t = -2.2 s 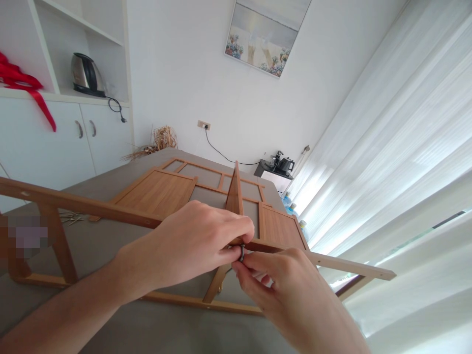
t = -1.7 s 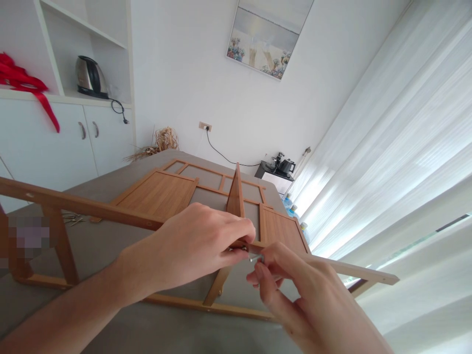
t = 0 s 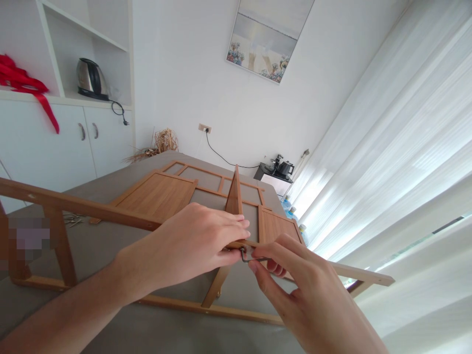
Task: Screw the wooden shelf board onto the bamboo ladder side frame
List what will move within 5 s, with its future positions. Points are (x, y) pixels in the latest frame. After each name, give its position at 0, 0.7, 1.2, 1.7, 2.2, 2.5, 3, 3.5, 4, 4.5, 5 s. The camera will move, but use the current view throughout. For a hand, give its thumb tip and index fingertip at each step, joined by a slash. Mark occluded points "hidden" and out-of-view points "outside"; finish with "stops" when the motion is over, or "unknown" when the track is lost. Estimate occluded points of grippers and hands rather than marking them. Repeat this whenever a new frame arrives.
metal hex key: (249, 261) (241, 262) (238, 263) (263, 270) (247, 263) (248, 264) (246, 263) (246, 261) (239, 261) (240, 262) (256, 257)
right hand: (260, 262)/(254, 268) (250, 269)/(261, 300) (248, 268)/(260, 299) (267, 269)/(266, 291) (264, 270)/(248, 270) (264, 268)/(250, 271) (263, 266)/(247, 266) (262, 265)/(251, 273) (245, 267)/(251, 293) (246, 267)/(249, 293) (265, 261)/(254, 269)

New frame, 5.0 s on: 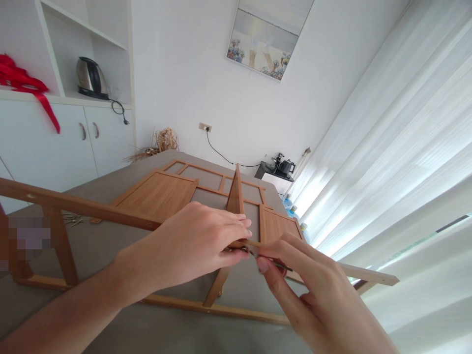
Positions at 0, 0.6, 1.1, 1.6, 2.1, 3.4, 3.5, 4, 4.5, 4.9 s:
metal hex key: (258, 257) (250, 260) (249, 262) (249, 262) (249, 263) (244, 260) (245, 261) (246, 262) (250, 259) (234, 295)
right hand: (267, 261)/(257, 269) (265, 265)/(251, 269) (263, 265)/(248, 268) (263, 267)/(248, 270) (265, 265)/(249, 270) (256, 266)/(258, 292) (257, 267)/(253, 287) (258, 267)/(248, 281) (268, 269)/(251, 273) (255, 296)/(248, 313)

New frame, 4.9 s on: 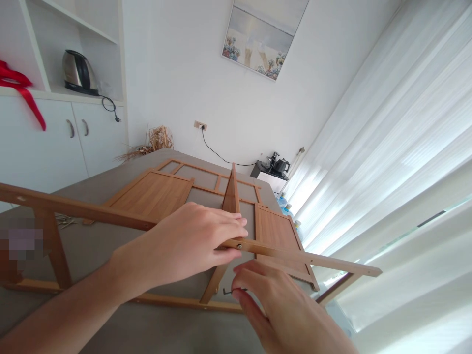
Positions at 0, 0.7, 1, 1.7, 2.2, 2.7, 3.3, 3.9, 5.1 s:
metal hex key: (230, 292) hidden hidden hidden hidden hidden hidden hidden (248, 287)
bamboo ladder side frame: (219, 269) (209, 276) (207, 279) (202, 286) (198, 291) (208, 289) (209, 293) (205, 295) (218, 286)
wooden shelf board: (232, 198) (228, 196) (231, 197) (228, 207) (227, 205) (230, 204) stops
left hand: (238, 251)/(248, 238) (239, 246)/(239, 243) unknown
right hand: (251, 292)/(243, 309) (233, 266)/(229, 263) (231, 266)/(227, 266) (227, 280)/(230, 284) (223, 279)/(225, 281) (223, 278)/(217, 280) (225, 277)/(219, 276) (227, 275)/(221, 276) (269, 291)/(255, 294)

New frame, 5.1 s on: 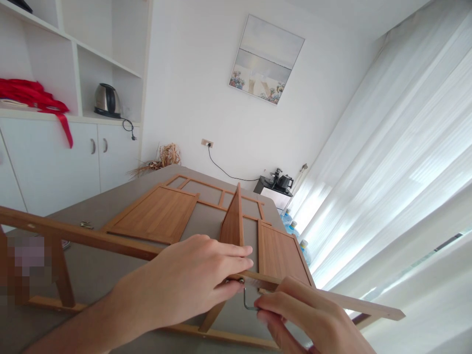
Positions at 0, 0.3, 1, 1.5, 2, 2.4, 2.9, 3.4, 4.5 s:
metal hex key: (249, 307) (250, 300) (248, 296) stops
left hand: (239, 282)/(257, 269) (237, 280)/(257, 270) (236, 279)/(252, 279) (236, 279)/(247, 283) (237, 277)/(237, 288) (237, 277)/(236, 290) (236, 281)/(238, 275) (236, 279)/(240, 273) (232, 276)/(234, 286)
right hand: (269, 311)/(256, 315) (268, 302)/(255, 306) (265, 296)/(249, 293) (265, 293)/(252, 292) (268, 292)/(254, 290) (266, 296)/(254, 298) (267, 295)/(248, 293) (266, 295)/(247, 293) (260, 302)/(253, 313)

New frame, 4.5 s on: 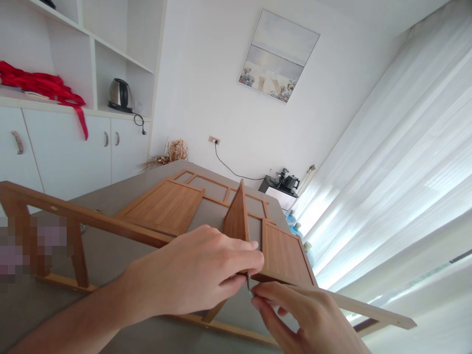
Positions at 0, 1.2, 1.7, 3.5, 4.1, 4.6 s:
metal hex key: (250, 289) (254, 306) (250, 292) hidden (249, 290) (248, 289)
left hand: (238, 270)/(240, 280) (238, 272)/(244, 285) (239, 272)/(241, 282) (238, 274)/(250, 273) (238, 273)/(241, 278) (236, 273)/(240, 279)
right hand: (265, 298)/(257, 308) (271, 310)/(258, 315) (268, 301)/(254, 307) unknown

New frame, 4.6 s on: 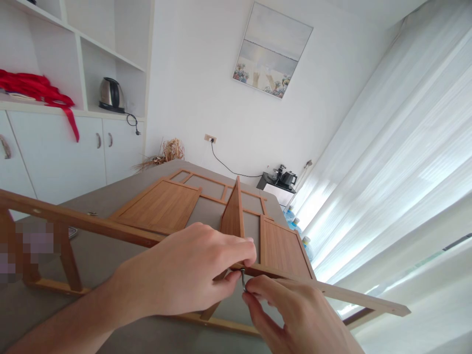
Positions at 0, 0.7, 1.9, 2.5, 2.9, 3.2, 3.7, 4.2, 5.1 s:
left hand: (232, 268)/(235, 274) (232, 269)/(239, 272) (235, 270)/(248, 261) (236, 270)/(248, 261) (235, 270)/(248, 260) (235, 269)/(250, 257) (236, 268)/(249, 258) (234, 269)/(248, 260) (235, 268)/(247, 263)
right hand: (259, 292)/(253, 308) (265, 300)/(251, 301) (267, 284)/(257, 287) (266, 288)/(255, 295) (264, 288)/(249, 290) (263, 285)/(247, 288) (259, 283)/(247, 287) (265, 288)/(256, 295) (265, 289)/(251, 290)

